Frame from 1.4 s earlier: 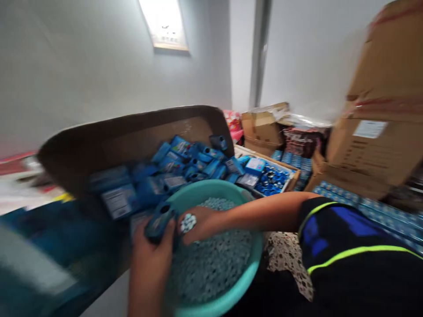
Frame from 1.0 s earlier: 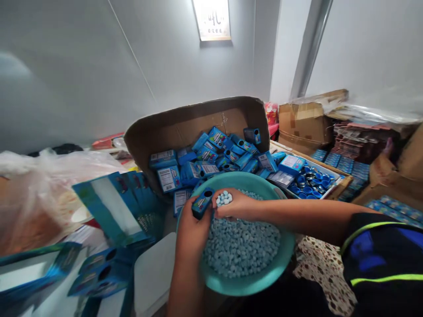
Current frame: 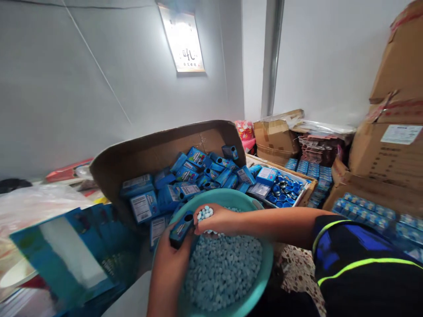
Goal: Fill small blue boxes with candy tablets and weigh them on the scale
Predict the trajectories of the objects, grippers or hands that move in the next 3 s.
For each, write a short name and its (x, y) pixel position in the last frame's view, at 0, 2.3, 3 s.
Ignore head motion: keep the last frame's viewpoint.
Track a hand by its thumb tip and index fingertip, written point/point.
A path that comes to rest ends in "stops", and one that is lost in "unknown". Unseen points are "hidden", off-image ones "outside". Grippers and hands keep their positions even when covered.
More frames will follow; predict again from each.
small blue candy box: (181, 230) hidden (196, 235)
right hand: (191, 236)/(194, 224) (188, 202)/(192, 203) (194, 184)/(190, 204)

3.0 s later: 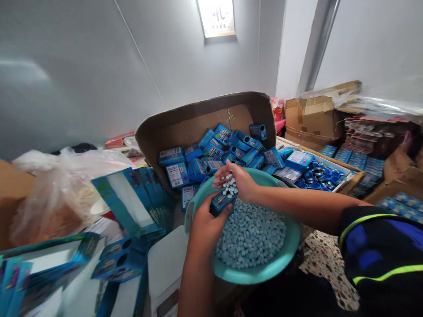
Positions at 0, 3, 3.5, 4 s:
right hand: (222, 156)/(217, 174) (221, 168)/(221, 184) (228, 160)/(216, 186) (227, 166)/(206, 186)

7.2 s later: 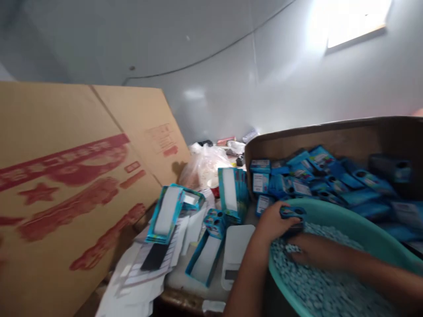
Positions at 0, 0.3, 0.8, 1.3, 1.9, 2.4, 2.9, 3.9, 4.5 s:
small blue candy box: (293, 216) (287, 210) (299, 229) (297, 226) (296, 226) (297, 226) (297, 224) (246, 231) (246, 231)
left hand: (300, 222)/(291, 207) (297, 216)/(292, 206) (307, 233)/(305, 215) (303, 227)/(300, 213) (302, 226)/(300, 219) (305, 226)/(294, 213) (306, 229)/(296, 206) (225, 225)/(218, 222) (219, 221)/(216, 221)
right hand: (291, 257)/(281, 253) (299, 210)/(303, 218) (302, 195)/(303, 197) (302, 192)/(303, 206) (305, 215)/(306, 220) (300, 213)/(303, 216) (301, 208)/(307, 217) (311, 269)/(299, 253) (313, 258)/(311, 256)

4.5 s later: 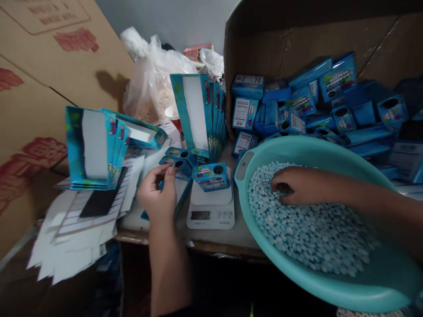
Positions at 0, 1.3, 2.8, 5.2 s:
small blue candy box: (211, 177) (272, 158) (280, 171) (200, 180)
left hand: (171, 168)/(170, 166) (283, 161)/(268, 145) (285, 179)/(282, 162) (204, 184)/(191, 166)

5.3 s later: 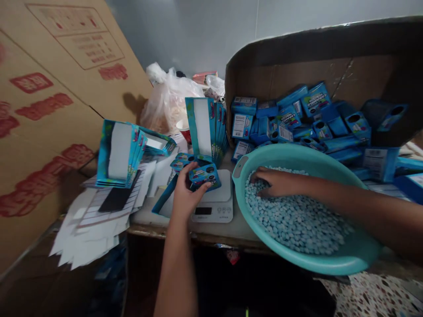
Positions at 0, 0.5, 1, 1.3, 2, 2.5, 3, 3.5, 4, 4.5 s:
small blue candy box: (204, 177) (207, 177) (207, 177) (207, 177) (234, 164) (214, 176) (213, 179) (213, 179) (222, 172) (235, 168)
left hand: (209, 182)/(194, 165) (174, 183)/(167, 182) (169, 184)/(169, 184) (193, 179)/(180, 171) (227, 169)/(243, 160) (220, 182)/(211, 167) (192, 176)/(189, 165) (181, 177)/(187, 168) (225, 177)/(221, 159) (229, 176)/(236, 157)
right hand: (257, 194)/(251, 184) (264, 194)/(264, 193) (260, 184)/(261, 187) (260, 185)/(262, 186) (266, 182)/(262, 184) (265, 196)/(258, 187) (267, 197)/(263, 191) stops

